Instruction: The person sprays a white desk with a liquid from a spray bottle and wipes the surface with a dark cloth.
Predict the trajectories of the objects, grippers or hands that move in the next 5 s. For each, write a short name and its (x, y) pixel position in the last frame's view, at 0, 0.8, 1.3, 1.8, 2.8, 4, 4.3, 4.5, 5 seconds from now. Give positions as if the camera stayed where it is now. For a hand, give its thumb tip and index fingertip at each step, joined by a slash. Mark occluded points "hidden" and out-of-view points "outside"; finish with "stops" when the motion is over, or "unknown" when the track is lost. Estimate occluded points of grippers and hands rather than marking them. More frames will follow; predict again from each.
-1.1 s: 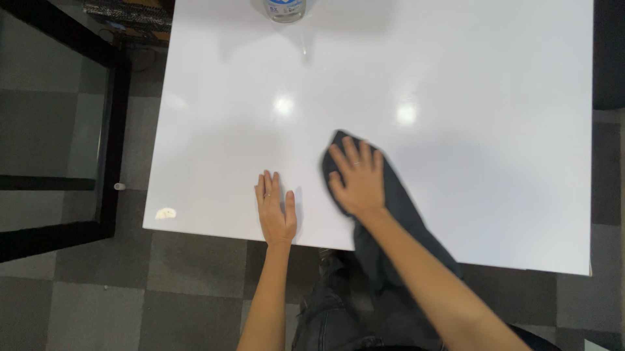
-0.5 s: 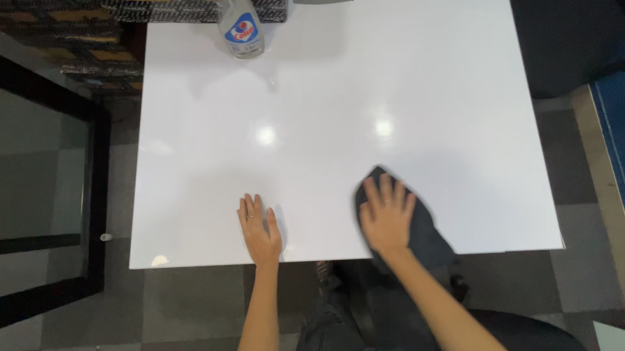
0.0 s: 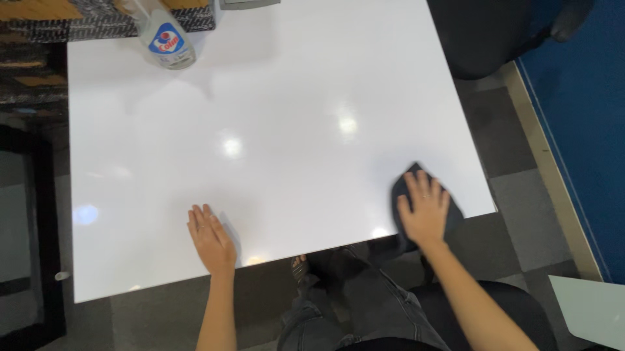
dark cloth: (422, 214) (346, 223) (383, 228) (470, 197) (310, 220) (428, 168) (442, 175) (421, 177) (294, 184)
left hand: (213, 219)/(205, 205) (217, 219)/(209, 207) (218, 220)/(208, 210) (217, 204)/(204, 195) (198, 200)/(187, 189) (201, 204)/(191, 196) (197, 203)/(187, 194) (200, 206)/(187, 195) (193, 201)/(180, 191)
right hand: (400, 199)/(410, 174) (318, 212)/(319, 197) (343, 226)/(341, 201) (467, 168)/(486, 157) (231, 224)/(220, 198) (397, 142)/(405, 119) (424, 132)/(438, 115) (389, 139)/(400, 119) (228, 197)/(214, 181)

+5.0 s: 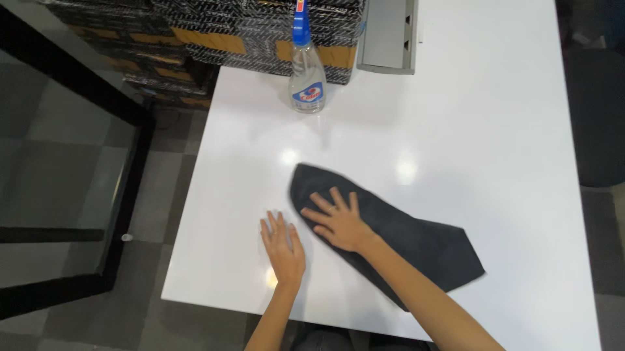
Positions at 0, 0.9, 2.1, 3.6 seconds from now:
dark cloth: (386, 236) (336, 198) (399, 227) (422, 221)
clear spray bottle with blue nozzle: (307, 73) (307, 73) (499, 154) (537, 164)
left hand: (292, 228)/(281, 214) (308, 161)/(283, 136) (379, 184)/(357, 162) (424, 188)/(395, 167)
right hand: (319, 231)/(310, 211) (313, 130)/(337, 90) (491, 153)/(515, 142) (548, 177)/(556, 146)

